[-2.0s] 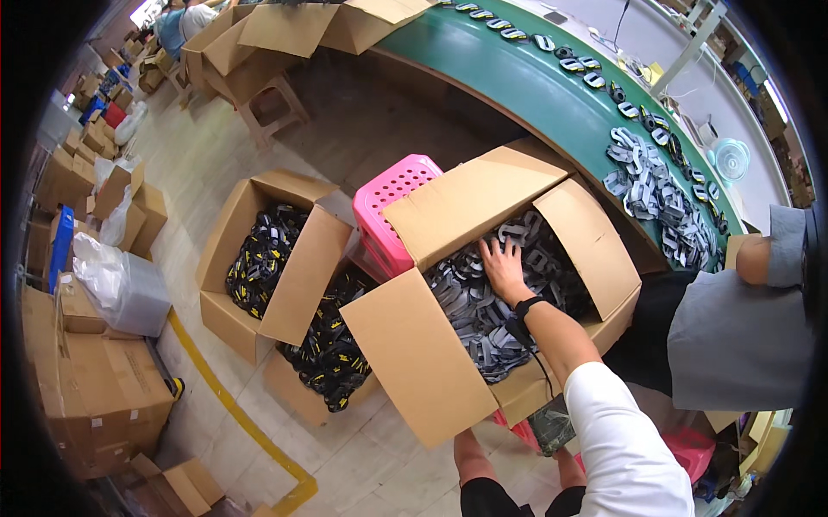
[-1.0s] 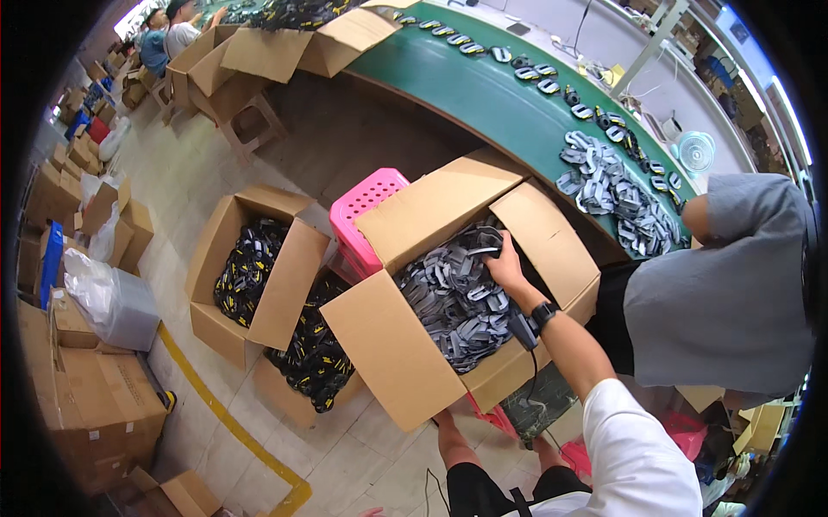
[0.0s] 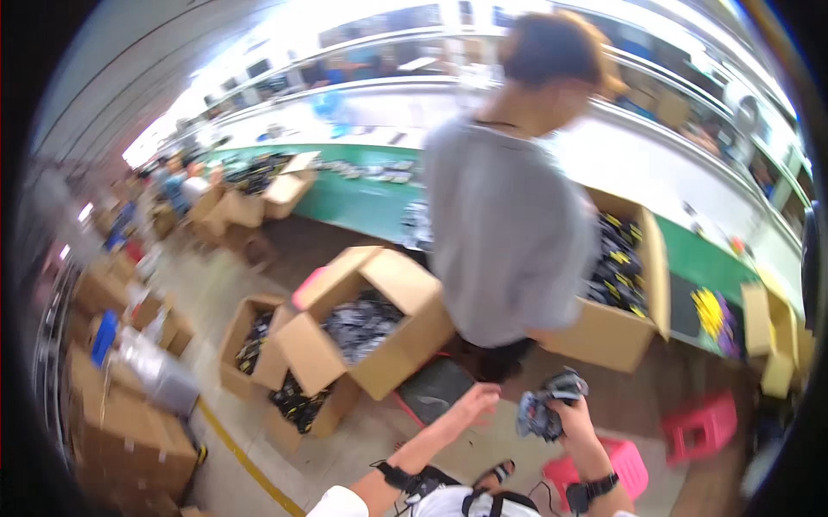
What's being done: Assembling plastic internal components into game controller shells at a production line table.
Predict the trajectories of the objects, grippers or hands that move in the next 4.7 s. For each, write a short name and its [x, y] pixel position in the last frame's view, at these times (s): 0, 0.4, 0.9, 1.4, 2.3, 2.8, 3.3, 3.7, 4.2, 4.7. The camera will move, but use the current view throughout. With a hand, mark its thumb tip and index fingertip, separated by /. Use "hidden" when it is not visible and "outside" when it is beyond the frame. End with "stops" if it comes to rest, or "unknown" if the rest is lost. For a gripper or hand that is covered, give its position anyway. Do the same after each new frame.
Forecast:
bunch of gray plastic covers: [550, 403] [622, 404] [668, 342] [654, 308] [661, 294] [662, 287] stops
gray plastic cover: hidden hidden hidden hidden [680, 293] [709, 273] [682, 277] [673, 280] [675, 267] [692, 255]
left hand: [491, 396]/[495, 388] [622, 381]/[619, 397] [671, 336]/[665, 334] [656, 306]/[648, 304] [663, 322]/[657, 299] [703, 264]/[702, 271] [675, 269]/[677, 277] [665, 272]/[668, 279] [657, 260]/[651, 259] [611, 263]/[600, 262]
right hand: [547, 402]/[552, 386] [624, 402]/[632, 389] [672, 336]/[675, 327] [658, 298]/[657, 299] [683, 292]/[681, 294] [710, 261]/[710, 270] [681, 268]/[683, 270] [671, 275]/[673, 274] [677, 260]/[674, 261] [699, 256]/[691, 255]

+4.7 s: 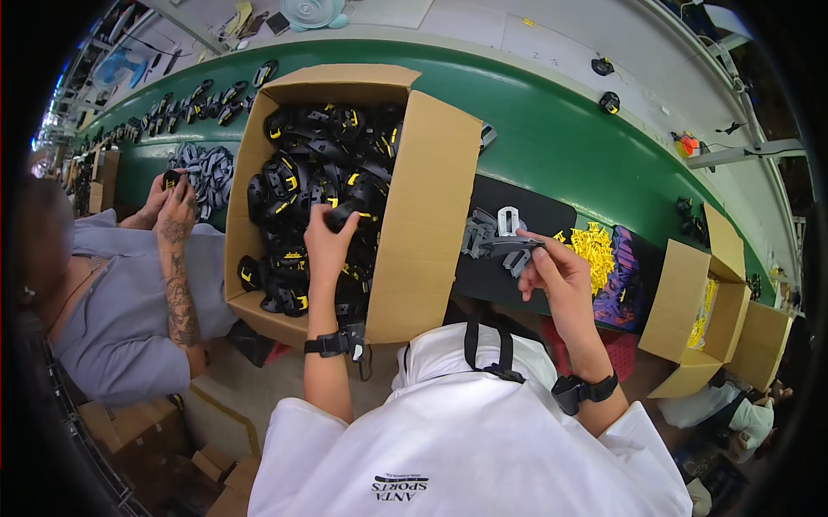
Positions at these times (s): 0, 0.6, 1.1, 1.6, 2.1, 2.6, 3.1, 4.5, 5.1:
gray plastic cover: [515, 244] [588, 286] [620, 283] [583, 322] [574, 321] [593, 334] hidden [620, 374] [615, 331]
black shell with yellow buttons: [344, 215] [452, 231] [510, 260] [514, 273] [508, 279] [526, 296] [460, 258] [532, 340] [555, 282]
left hand: [354, 214]/[333, 215] [474, 272]/[488, 239] [569, 316]/[552, 260] [567, 317]/[559, 266] [564, 324]/[558, 287] [595, 325]/[581, 317] [551, 293]/[547, 264] [621, 375]/[612, 362] [611, 342]/[611, 307]
right hand: [533, 254]/[517, 241] [613, 292]/[605, 254] [635, 300]/[632, 281] [599, 313]/[607, 283] [603, 295]/[623, 262] [607, 325]/[595, 319] [604, 317]/[586, 299] [631, 372]/[617, 367] [619, 335]/[638, 311]

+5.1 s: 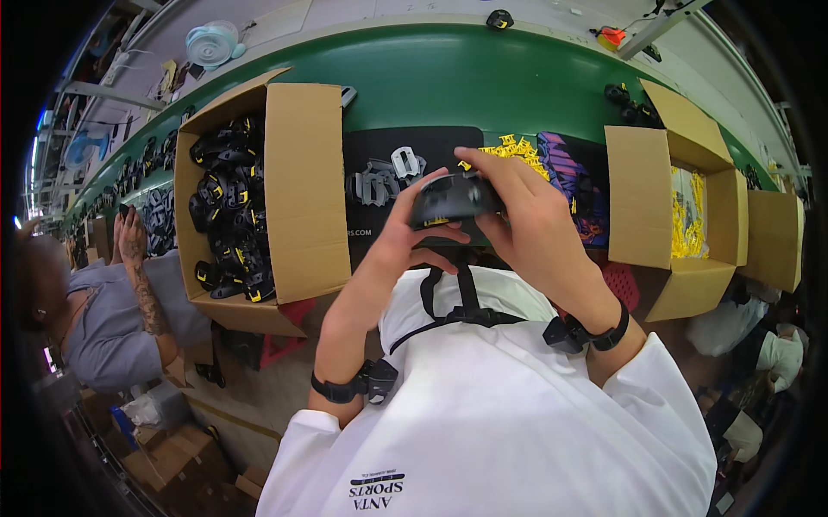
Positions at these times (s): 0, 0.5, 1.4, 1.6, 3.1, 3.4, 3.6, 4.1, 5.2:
black shell with yellow buttons: [453, 200] [426, 187] [442, 193] [449, 182] [391, 90] stops
pink plastic stool: hidden hidden hidden hidden [471, 329] [471, 329] [471, 329] [453, 351] hidden
left hand: [421, 214]/[448, 184] [415, 190]/[408, 177] [404, 159]/[403, 152] [411, 160]/[411, 153] [415, 139]/[433, 116] [406, 317]/[386, 311] [390, 312]/[374, 314] [338, 408]/[334, 407] [376, 283]/[375, 283]
right hand: [476, 215]/[465, 169] [441, 193]/[449, 182] [423, 164]/[432, 154] [434, 162]/[445, 156] [540, 402]/[545, 395] [471, 447]/[451, 452] [465, 458]/[446, 463] [473, 423]/[461, 431] [484, 383]/[485, 387]

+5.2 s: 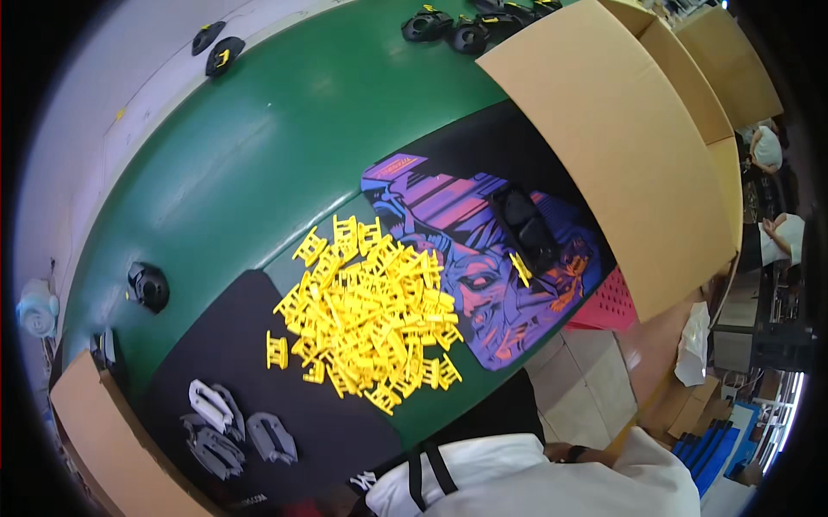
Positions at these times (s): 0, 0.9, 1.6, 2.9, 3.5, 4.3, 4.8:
black shell with yellow buttons: [426, 25] [426, 25] [426, 25] [426, 25] [426, 25] [387, 9] [185, 365]
yellow plastic clip: hidden hidden [473, 342] [483, 375] [472, 345] [552, 320] [501, 300]
right hand: [535, 472]/[540, 466] [460, 318]/[467, 280] [476, 348]/[487, 331] [495, 380]/[488, 369] [485, 362]/[483, 334] [555, 321]/[538, 295] [519, 301]/[502, 244]

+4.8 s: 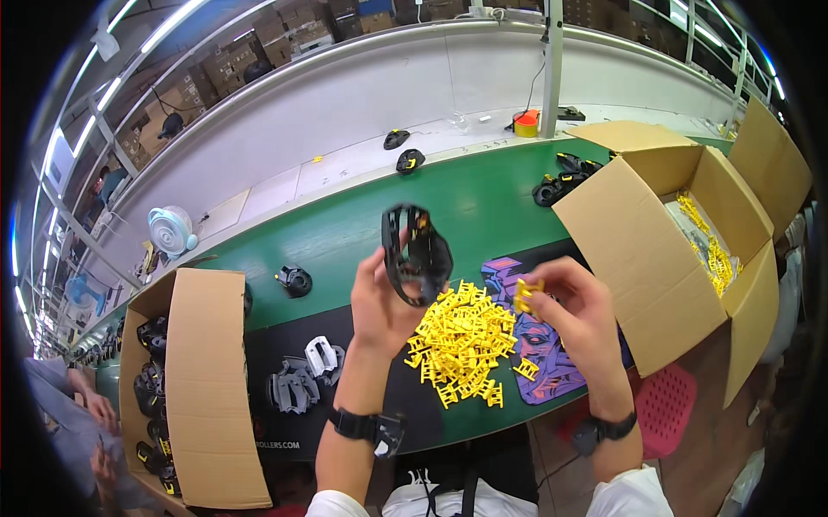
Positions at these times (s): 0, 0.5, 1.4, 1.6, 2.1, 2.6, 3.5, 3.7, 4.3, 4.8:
black shell with yellow buttons: [415, 255] [399, 301] [398, 310] [402, 312] [397, 320] [403, 310] [359, 237] stops
black shell with yellow buttons: [549, 193] [549, 193] [549, 193] [549, 193] [549, 193] [549, 193] [549, 193] [541, 193] [472, 213] [421, 311]
yellow plastic clip: [527, 295] [416, 300] [418, 309] [422, 312] [416, 318] hidden hidden hidden hidden hidden
yellow plastic clip: hidden hidden hidden hidden hidden hidden [488, 278] [523, 263] [506, 247] [437, 297]
left hand: [377, 246]/[413, 227] [400, 323]/[398, 279] [386, 318]/[407, 281] [392, 315]/[413, 281] [382, 307]/[423, 302] [376, 285]/[415, 291] [522, 220]/[528, 195] [540, 217]/[536, 196] [448, 203]/[481, 200] [420, 326]/[406, 277]
right hand: [534, 296]/[529, 270] [425, 301]/[426, 287] [424, 311]/[422, 292] [425, 317]/[426, 293] [425, 368]/[423, 336] [418, 352]/[420, 324] [480, 285]/[492, 276] [514, 262]/[527, 257] [514, 249]/[513, 246] [444, 301]/[447, 289]

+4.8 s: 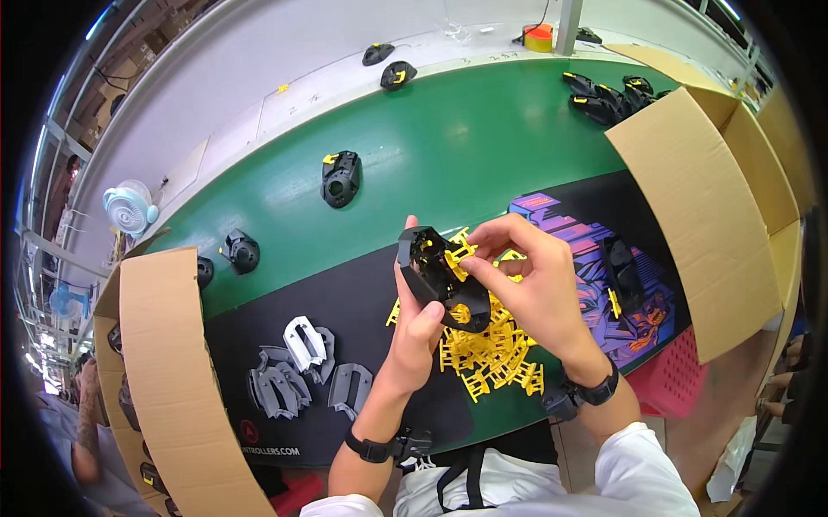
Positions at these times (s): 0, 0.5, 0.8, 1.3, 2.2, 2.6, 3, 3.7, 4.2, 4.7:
black shell with yellow buttons: [441, 279] [441, 278] [440, 283] [437, 283] [422, 272] [400, 190] stops
black shell with yellow buttons: [397, 75] [397, 75] [397, 75] [397, 75] [397, 75] [397, 75] [395, 76] [409, 93] [466, 155] [408, 297]
yellow plastic clip: [459, 253] [451, 263] [450, 268] [448, 271] hidden hidden hidden hidden hidden hidden
left hand: [440, 301]/[410, 224] [448, 300]/[410, 228] [443, 302]/[406, 235] [412, 286]/[423, 227] [392, 234]/[444, 243] [436, 160]/[400, 131] [401, 82]/[364, 61] [407, 95]/[383, 73] [423, 148]/[437, 90] [380, 300]/[398, 189]
right hand: [470, 259]/[474, 242] [464, 260]/[465, 248] [463, 265]/[464, 254] [455, 273]/[451, 247] [453, 331]/[448, 294] [514, 234]/[524, 214] [528, 222]/[539, 179] [507, 260]/[497, 244] [515, 215]/[507, 207] [510, 211]/[505, 183]

